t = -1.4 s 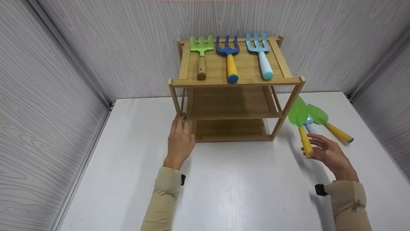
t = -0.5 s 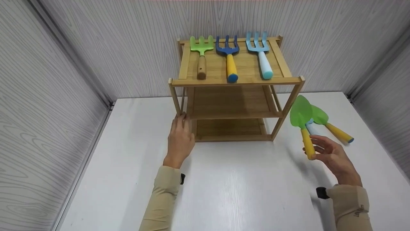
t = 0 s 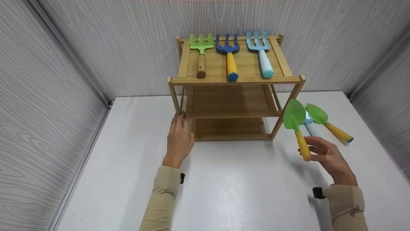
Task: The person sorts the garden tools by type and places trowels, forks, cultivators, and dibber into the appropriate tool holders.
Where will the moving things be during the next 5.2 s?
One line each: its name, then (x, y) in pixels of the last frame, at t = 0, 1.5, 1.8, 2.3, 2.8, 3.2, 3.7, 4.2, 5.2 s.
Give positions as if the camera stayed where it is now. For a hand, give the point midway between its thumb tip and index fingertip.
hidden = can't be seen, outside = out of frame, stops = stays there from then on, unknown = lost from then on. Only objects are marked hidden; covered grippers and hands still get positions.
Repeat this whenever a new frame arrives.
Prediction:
broad green trowel with yellow handle: (298, 131) (261, 113) (256, 109) (251, 105) (244, 102) (236, 98) (229, 95) (223, 94) (212, 93)
right hand: (300, 145) (267, 125) (261, 121) (256, 116) (249, 111) (241, 108) (234, 104) (227, 103) (214, 100)

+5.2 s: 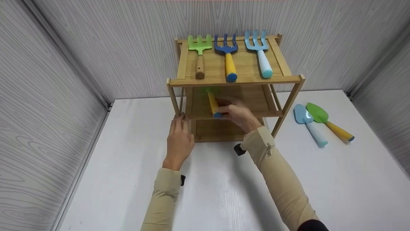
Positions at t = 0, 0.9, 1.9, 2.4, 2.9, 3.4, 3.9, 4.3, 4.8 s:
broad green trowel with yellow handle: (211, 94) (203, 93) stops
right hand: (214, 101) (202, 98) (209, 103) (228, 99) (237, 98) (244, 106) (254, 106) (261, 107) (268, 113)

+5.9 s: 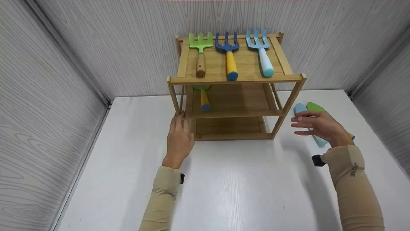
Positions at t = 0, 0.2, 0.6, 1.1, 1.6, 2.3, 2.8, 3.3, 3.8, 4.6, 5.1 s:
right hand: (293, 114) (300, 113) (309, 113) (316, 115) (317, 117) (320, 120) (317, 124) (319, 128) (312, 133) (308, 133) (308, 132)

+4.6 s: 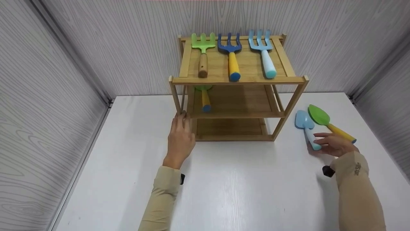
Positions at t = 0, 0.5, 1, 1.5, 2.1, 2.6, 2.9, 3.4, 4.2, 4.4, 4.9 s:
light blue trowel: (307, 129) (309, 126) (312, 124) (311, 124) (312, 124) (311, 127) (312, 128) (312, 130) (302, 132) (299, 131) (283, 126)
right hand: (309, 135) (309, 134) (313, 133) (315, 135) (315, 137) (315, 141) (316, 142) (317, 144) (309, 145) (307, 144) (293, 137)

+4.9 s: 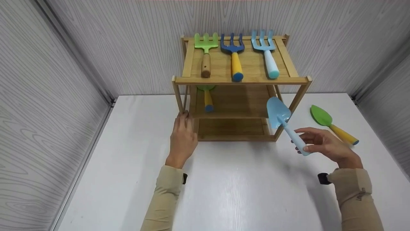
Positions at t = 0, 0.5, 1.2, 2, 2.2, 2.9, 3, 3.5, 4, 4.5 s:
light blue trowel: (286, 126) (270, 120) (261, 107) (251, 95) (249, 94) (237, 90) (235, 90) (230, 89) stops
right hand: (295, 138) (281, 132) (268, 119) (256, 103) (254, 102) (242, 96) (240, 97) (232, 95) (228, 93) (228, 93)

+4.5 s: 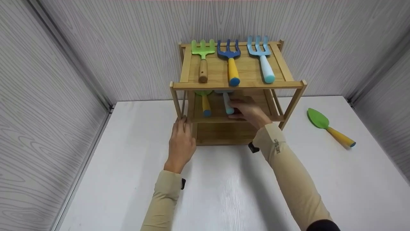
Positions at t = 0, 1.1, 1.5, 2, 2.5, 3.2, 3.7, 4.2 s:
right hand: (226, 98) (256, 105) (264, 108) (271, 115) (279, 119) (298, 118) (310, 119) (318, 123)

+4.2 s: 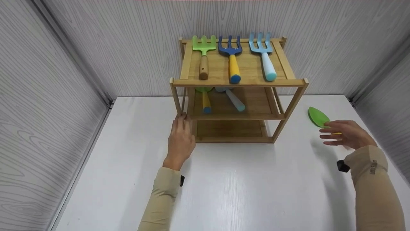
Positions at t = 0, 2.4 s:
right hand: (319, 122) (342, 141)

